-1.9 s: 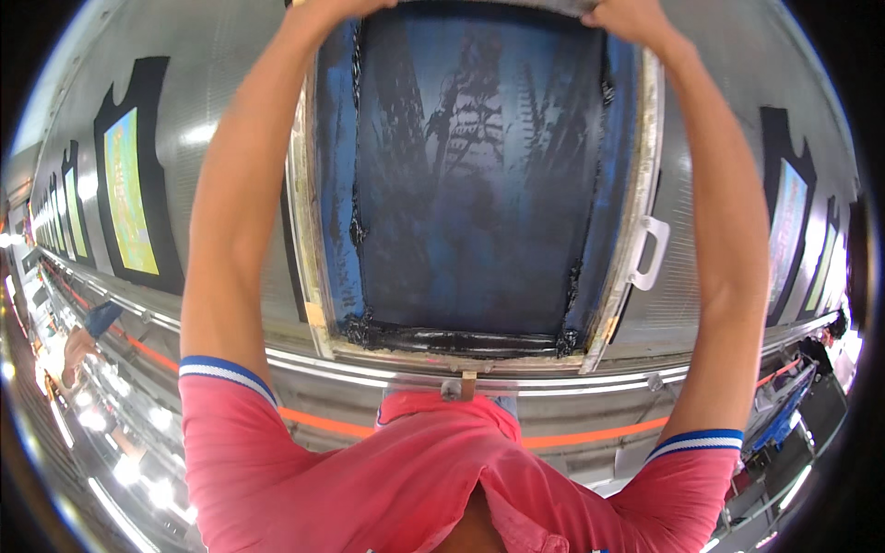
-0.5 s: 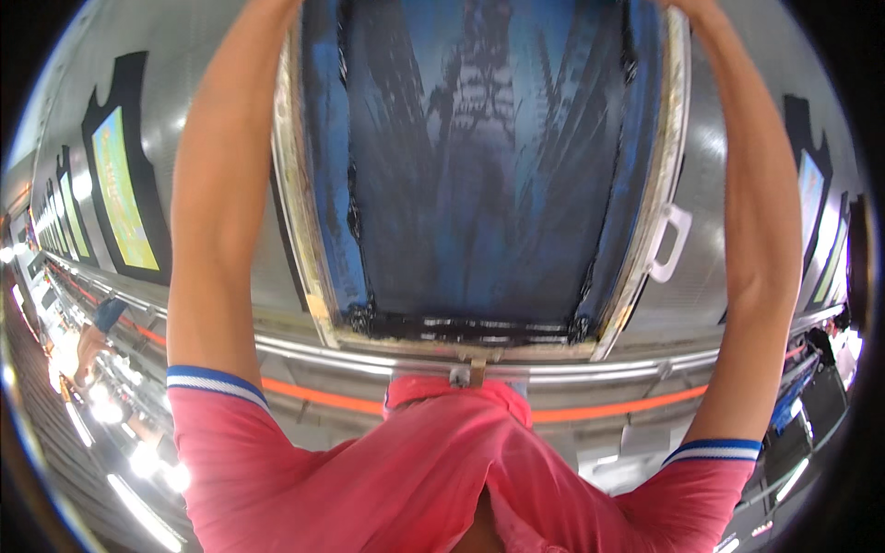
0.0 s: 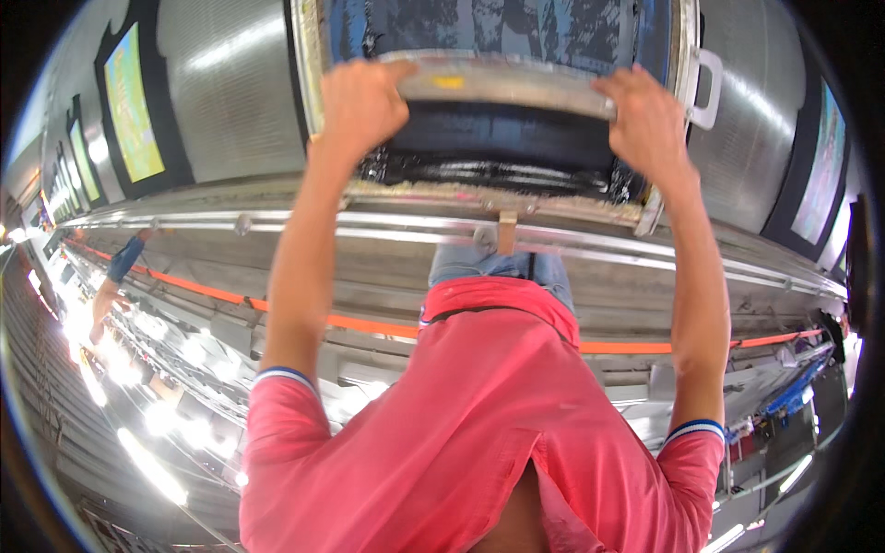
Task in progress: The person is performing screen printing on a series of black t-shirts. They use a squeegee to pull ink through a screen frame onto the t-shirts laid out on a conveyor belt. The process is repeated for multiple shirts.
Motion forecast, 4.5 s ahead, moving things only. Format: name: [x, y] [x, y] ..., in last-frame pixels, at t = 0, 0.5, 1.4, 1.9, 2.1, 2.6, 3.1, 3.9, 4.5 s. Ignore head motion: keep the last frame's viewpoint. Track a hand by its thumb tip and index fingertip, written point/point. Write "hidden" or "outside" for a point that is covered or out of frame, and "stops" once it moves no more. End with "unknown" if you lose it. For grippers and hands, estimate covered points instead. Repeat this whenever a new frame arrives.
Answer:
wooden squeegee: [501, 83] [507, 153] [616, 158] [627, 168] [645, 173] [565, 140] [540, 139] [578, 106] outside
screen printing frame with blue mesh: [498, 62] [490, 26] [643, 16] [630, 14] [645, 19] [556, 26] [544, 28] [590, 29] [586, 99]
left hand: [388, 89]/[413, 67] [426, 154]/[436, 129] [585, 157]/[588, 148] [605, 175]/[604, 164] [628, 179]/[627, 167] [545, 144]/[548, 138] [537, 148]/[541, 139] [565, 115]/[568, 105] outside
right hand: [627, 109]/[603, 86] [650, 88]/[670, 65] [809, 117]/[808, 111] [796, 92]/[795, 85] [802, 105]/[802, 98] [725, 39]/[725, 34] [708, 52]/[707, 49] [715, 71]/[717, 67] [666, 0]/outside

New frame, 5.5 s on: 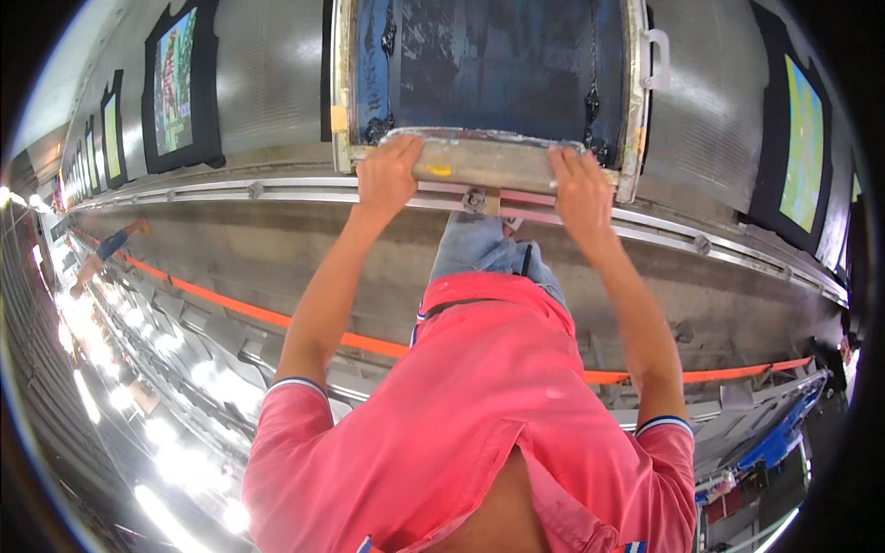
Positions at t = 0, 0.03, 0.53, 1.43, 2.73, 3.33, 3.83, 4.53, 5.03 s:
wooden squeegee: [484, 160] [481, 167] outside outside [563, 83] outside outside [463, 159] [447, 149]
screen printing frame with blue mesh: [491, 62] [491, 62] [491, 62] [491, 62] [559, 40] [438, 10] [439, 15] [471, 40] [484, 19]
left hand: [407, 168]/[425, 143] [404, 174]/[422, 150] outside [400, 4]/outside [529, 95]/[546, 89] outside outside [452, 173]/[463, 145] [409, 161]/[427, 135]
right hand: [561, 183]/[558, 164] [560, 191]/[556, 170] [633, 8]/outside [574, 5]/outside [724, 148]/[731, 141] [660, 87]/[660, 90] [645, 39]/[651, 48] [640, 24]/[645, 31] [590, 29]/[595, 35]

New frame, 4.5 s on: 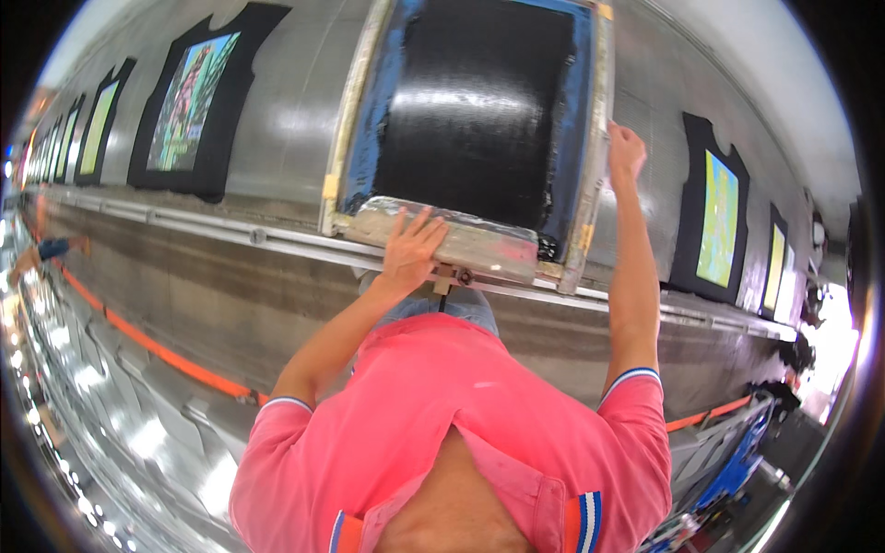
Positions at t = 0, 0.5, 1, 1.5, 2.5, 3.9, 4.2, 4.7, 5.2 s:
wooden squeegee: [442, 238] [424, 227] [343, 241] [340, 245] [638, 312] [702, 285] [689, 299] [653, 261] [664, 246]
screen printing frame with blue mesh: [470, 124] [476, 104] [393, 114] [392, 111] [671, 238] [690, 167] [683, 183] [625, 163] [657, 192]
left hand: [429, 251]/[444, 225] [387, 235]/[408, 211] [308, 253]/[329, 227] [301, 257]/[323, 232] [634, 312]/[636, 307] [709, 292]/[707, 290] [688, 305]/[687, 301] [657, 258]/[654, 251] [674, 227]/[671, 219]
right hand: [611, 121]/[613, 126] [569, 124]/[570, 130] [484, 116]/[491, 120] [482, 116]/[490, 121] [753, 278]/[748, 270] [789, 211]/[786, 218] [773, 223]/[769, 222] [728, 208]/[724, 208] [689, 264]/[685, 244]

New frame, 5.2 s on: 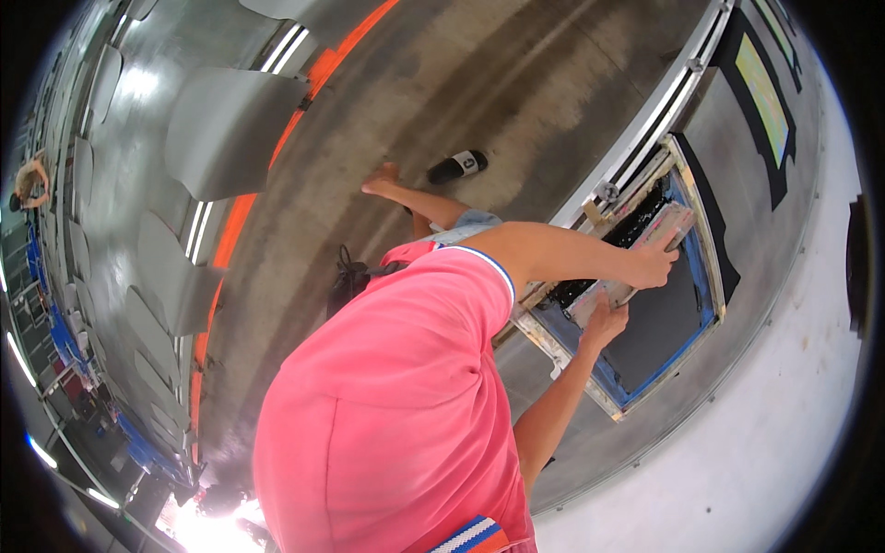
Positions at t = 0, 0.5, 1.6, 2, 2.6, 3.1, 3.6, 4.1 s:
wooden squeegee: [632, 265] [641, 271] [633, 269] [635, 264] [622, 237] [628, 227] [647, 236] [693, 177]
screen printing frame with blue mesh: [636, 283] [636, 283] [636, 283] [636, 283] [636, 283] [612, 271] [604, 307] [690, 249]
left hand: [652, 278]/[655, 278] [391, 127]/[381, 129] [376, 128]/[378, 123] [389, 90]/[388, 93] [626, 222]/[629, 233] [630, 214]/[628, 216] [649, 224]/[643, 224] [692, 164]/[695, 165]
right hand: [604, 294]/[616, 296] [609, 295]/[618, 299] [604, 294]/[614, 301] [599, 285]/[610, 294] [607, 281]/[605, 289] [580, 369]/[569, 370] [587, 411]/[574, 410] [674, 371]/[661, 367]

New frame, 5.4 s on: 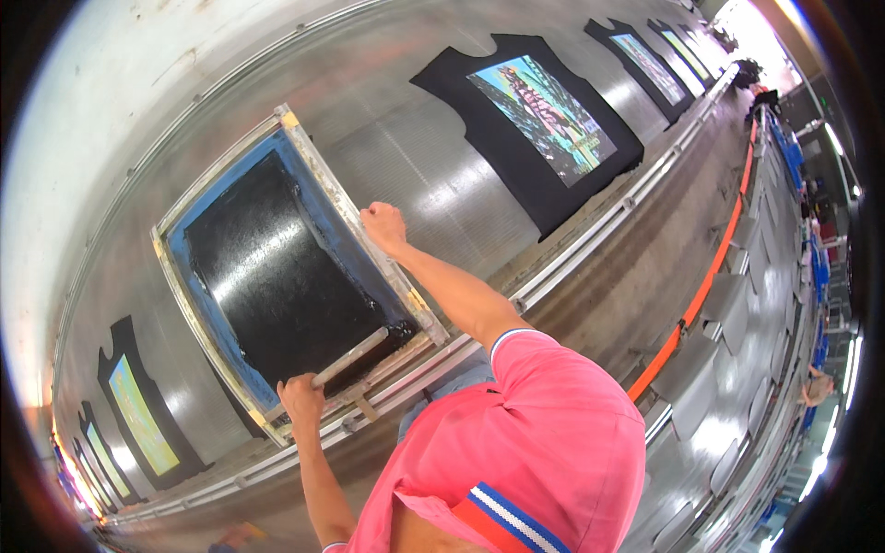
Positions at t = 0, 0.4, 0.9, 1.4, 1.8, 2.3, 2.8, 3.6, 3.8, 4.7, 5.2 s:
wooden squeegee: [336, 366] [326, 365] [320, 372] [359, 437] [298, 410] [331, 363] [315, 341] [262, 212] [280, 248] [364, 346] [254, 198]
screen printing frame with blue mesh: [283, 274] [279, 278] [277, 289] [274, 351] [264, 339] [310, 269] [305, 292] stops
left hand: [319, 387]/[316, 381] [312, 386]/[309, 377] [305, 392]/[301, 381] [350, 461]/[343, 444] [279, 441]/[275, 425] [293, 405]/[288, 392] [294, 358]/[286, 349] [230, 251]/[232, 238] [244, 284]/[248, 267] [328, 383]/[322, 375] [225, 233]/[218, 229]
right hand: [365, 212]/[369, 216] [355, 214]/[358, 218] [351, 221]/[355, 228] [335, 270]/[340, 273] [322, 265]/[328, 263] [373, 231]/[380, 231] [367, 215]/[375, 214] [311, 178]/[309, 169] [331, 207]/[326, 201] [413, 327]/[408, 309] [301, 169]/[298, 156]

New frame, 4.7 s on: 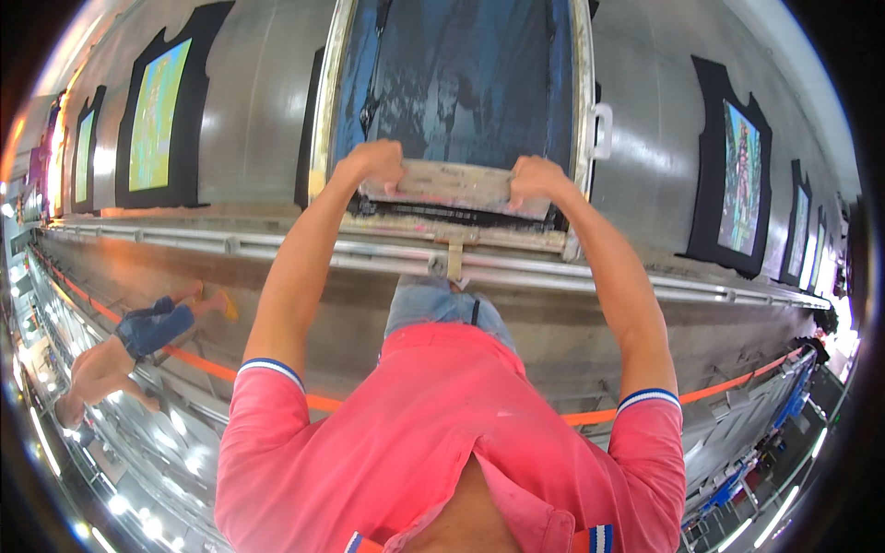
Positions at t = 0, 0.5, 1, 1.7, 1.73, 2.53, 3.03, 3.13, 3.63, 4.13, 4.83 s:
wooden squeegee: [456, 185] outside [464, 44] [447, 208] [447, 183] [469, 73] [447, 212] [451, 207] [451, 166] [451, 126] [450, 186]
left hand: [389, 192]/[386, 180] outside [391, 47]/[406, 37] [383, 198]/[393, 178] [384, 178]/[392, 159] [391, 68]/[396, 63] [385, 216]/[399, 197] [384, 206]/[394, 193] outside [372, 128]/[387, 117] [437, 190]/[433, 182]
right hand: [517, 207]/[520, 189] [538, 5]/outside [536, 56]/[537, 50] [529, 217]/[525, 205] [531, 194]/[527, 179] [556, 87]/[541, 73] [533, 226]/[522, 209] [533, 218]/[520, 202] outside [540, 135]/[524, 125] [579, 122]/[598, 110]

